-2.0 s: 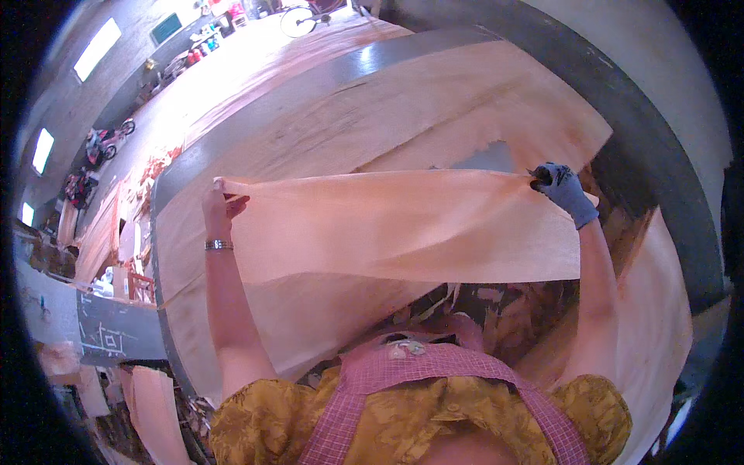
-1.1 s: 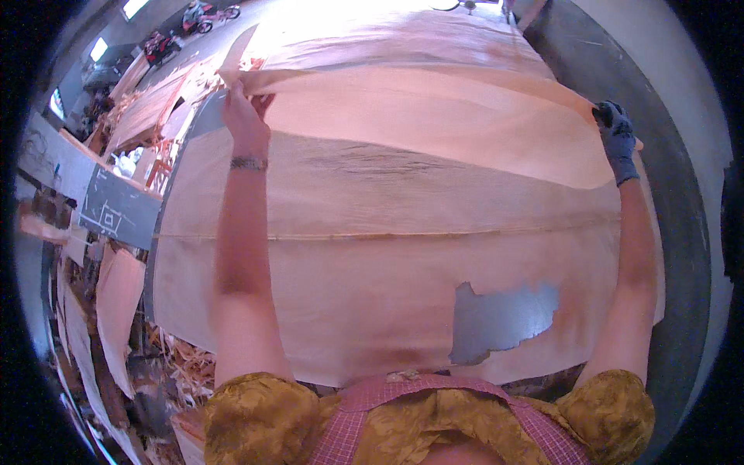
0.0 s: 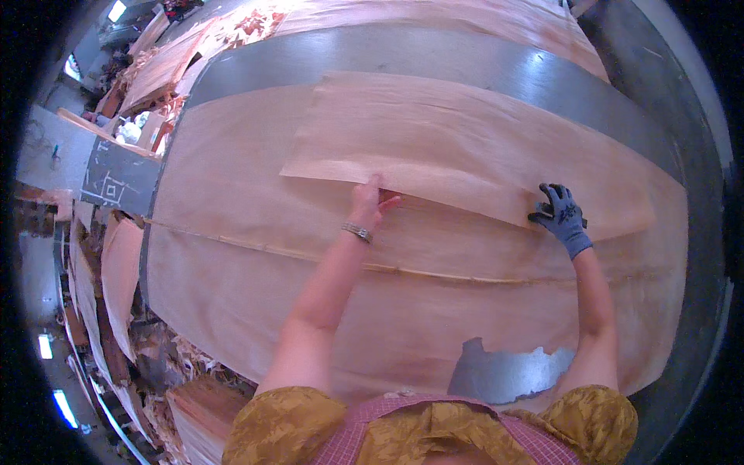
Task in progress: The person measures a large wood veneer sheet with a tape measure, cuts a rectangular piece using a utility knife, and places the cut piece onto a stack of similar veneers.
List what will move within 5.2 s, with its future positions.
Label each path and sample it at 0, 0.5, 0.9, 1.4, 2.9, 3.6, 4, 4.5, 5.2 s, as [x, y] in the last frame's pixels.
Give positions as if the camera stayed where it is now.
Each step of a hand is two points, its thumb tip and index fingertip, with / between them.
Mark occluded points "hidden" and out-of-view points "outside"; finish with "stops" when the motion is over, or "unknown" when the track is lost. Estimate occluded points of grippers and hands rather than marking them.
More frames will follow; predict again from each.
thin wood veneer sheet: [453, 145] [472, 153] [475, 137] [467, 106] [456, 147] stops
utility knife: [541, 212] [574, 210] [580, 198] [597, 191] [336, 137] [322, 143] [365, 191] [432, 207] [593, 209]
left hand: [376, 171]/[380, 177] [349, 174]/[352, 181] [360, 100]/[371, 107] [339, 98]/[351, 104] [319, 154]/[311, 147] [314, 141]/[313, 133] [318, 144]/[309, 130] [395, 165]/[388, 138] [425, 176]/[417, 152]
right hand: [535, 216]/[546, 187] [570, 214]/[579, 197] [579, 198]/[583, 193] [595, 189]/[598, 183] [346, 147]/[348, 139] [325, 153]/[329, 146] [376, 204]/[382, 196] [443, 214]/[443, 210] [590, 212]/[592, 210]

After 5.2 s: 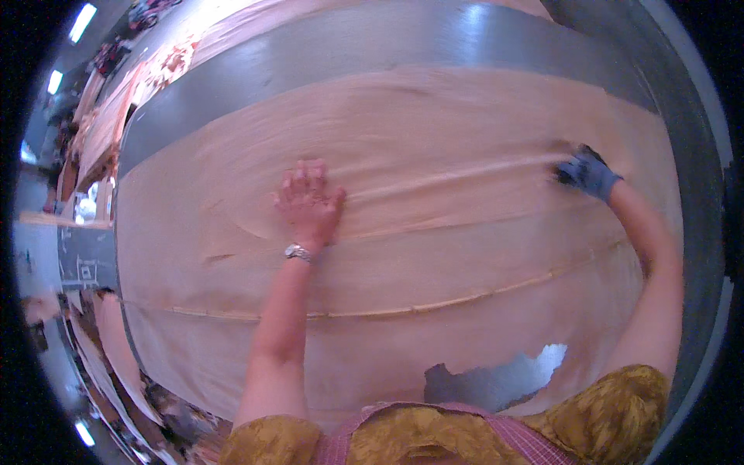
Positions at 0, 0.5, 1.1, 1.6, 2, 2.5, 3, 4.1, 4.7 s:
thin wood veneer sheet: [407, 157] [407, 157] [407, 157] [407, 157] [407, 157] [407, 157] [407, 157] [531, 203] [589, 236]
utility knife: [561, 171] [253, 163] [238, 118] [271, 105] [400, 42] [467, 73] [524, 121] [614, 190] [617, 333]
left hand: [336, 192]/[318, 166] [316, 181]/[288, 168] [250, 167]/[206, 137] [251, 177]/[235, 148] [256, 178]/[239, 150] [444, 101]/[433, 74] [460, 111]/[448, 85] [515, 144]/[509, 109] [460, 119]/[440, 81]
right hand: [559, 175]/[562, 173] [262, 159]/[262, 154] [236, 164]/[238, 157] [280, 102]/[282, 98] [401, 49]/[411, 47] [474, 81]/[475, 74] [532, 128]/[529, 121] [621, 195]/[620, 180] [623, 334]/[640, 311]

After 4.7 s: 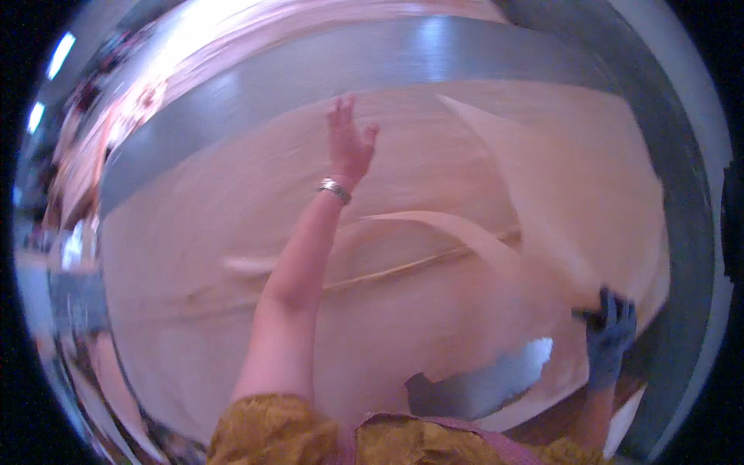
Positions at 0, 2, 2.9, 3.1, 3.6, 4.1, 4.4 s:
thin wood veneer sheet: [546, 221] [511, 345] [471, 382] [468, 386] [470, 392] [470, 398] [459, 400]
utility knife: [587, 316] [559, 396] [537, 374] [534, 377] [546, 382] [528, 401] [513, 350]
left hand: [379, 126]/[353, 95] [203, 405]/[195, 393] [400, 444]/[397, 441] [399, 446]/[395, 442] [404, 450]/[402, 445] [427, 451]/[419, 448] [462, 422]/[447, 418]
right hand: [596, 316]/[610, 288] [570, 389]/[574, 378] [533, 379]/[555, 353] [530, 382]/[551, 360] [541, 382]/[562, 362] [528, 399]/[537, 379] [520, 345]/[524, 329]

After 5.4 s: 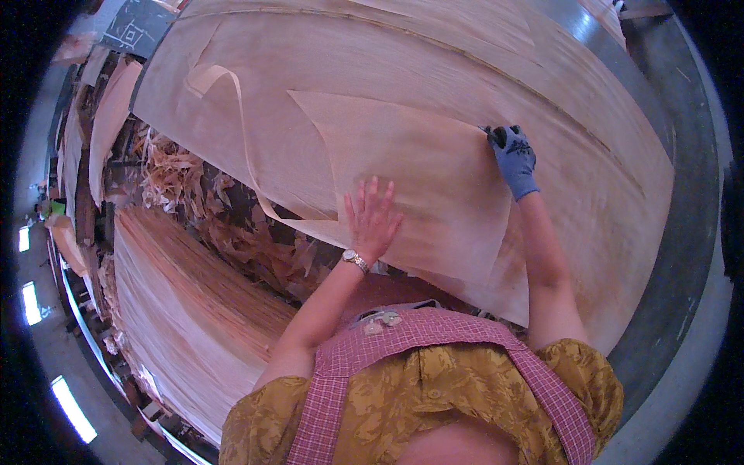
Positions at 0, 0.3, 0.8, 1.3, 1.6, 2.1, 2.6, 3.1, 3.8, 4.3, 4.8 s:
utility knife: [492, 133] [519, 152] [529, 227] [443, 196] [403, 188] [355, 176] [356, 179] [366, 156] [365, 136] [364, 87] [364, 85]
left hand: [399, 217]/[392, 184] [446, 238]/[442, 222] unknown
right hand: [493, 138]/[499, 134] [517, 155]/[525, 148] [519, 222]/[522, 217] [446, 215]/[440, 204] [412, 195]/[406, 186] [364, 162]/[357, 165] [360, 164]/[357, 168] [366, 141]/[363, 147] [362, 116]/[359, 124] [376, 86]/[375, 79] [375, 93]/[370, 89]

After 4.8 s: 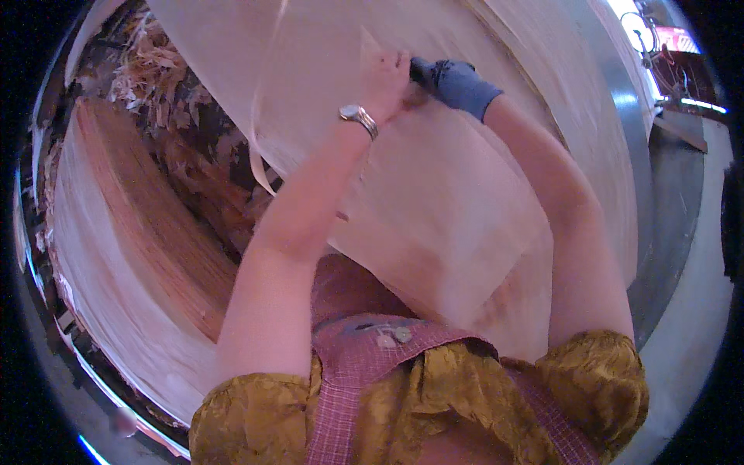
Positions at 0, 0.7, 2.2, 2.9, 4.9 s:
utility knife: [418, 67] [480, 133] [500, 280] [457, 314] [456, 294]
left hand: [415, 103]/[411, 61] [453, 141]/[458, 109] [522, 247]/[542, 229] [508, 265]/[529, 251] [367, 224]/[404, 197]
right hand: [426, 82]/[422, 74] [488, 147]/[491, 139] [495, 293]/[502, 290] [450, 323]/[462, 317] [461, 309]/[462, 297]

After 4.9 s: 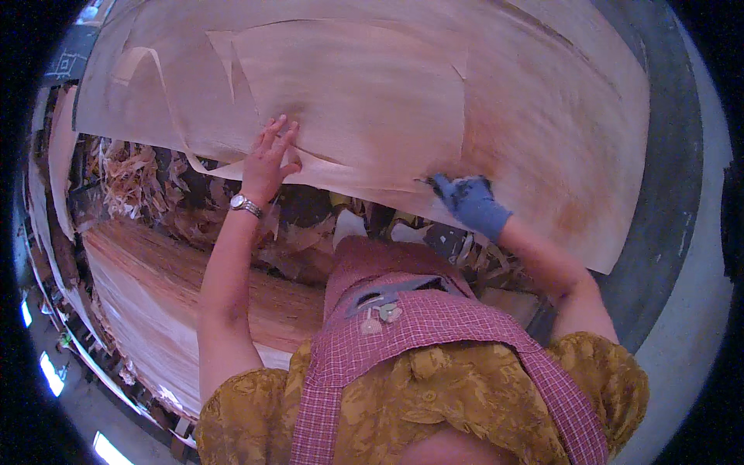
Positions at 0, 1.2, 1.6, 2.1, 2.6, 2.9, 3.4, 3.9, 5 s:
utility knife: [431, 181] [411, 134] [404, 146] [404, 147] [408, 149] [409, 149] [431, 103] [149, 72] hidden
curled veneer trimmings: [250, 171] [202, 61] [289, 18] [335, 22] [225, 29] [221, 40] [119, 175] [95, 207] hidden
left hand: [294, 168]/[297, 124] [220, 58]/[224, 56] [333, 28]/[329, 14] [356, 34]/[353, 29] [233, 39]/[223, 49] [234, 42]/[227, 52] [101, 237]/[100, 241] [85, 186]/[83, 176] unknown
right hand: [446, 193]/[441, 181] [414, 146]/[417, 132] [410, 154]/[413, 143] [409, 152]/[413, 139] [413, 153]/[416, 141] [415, 153]/[418, 142] [427, 118]/[431, 110] [151, 78]/[151, 75] unknown

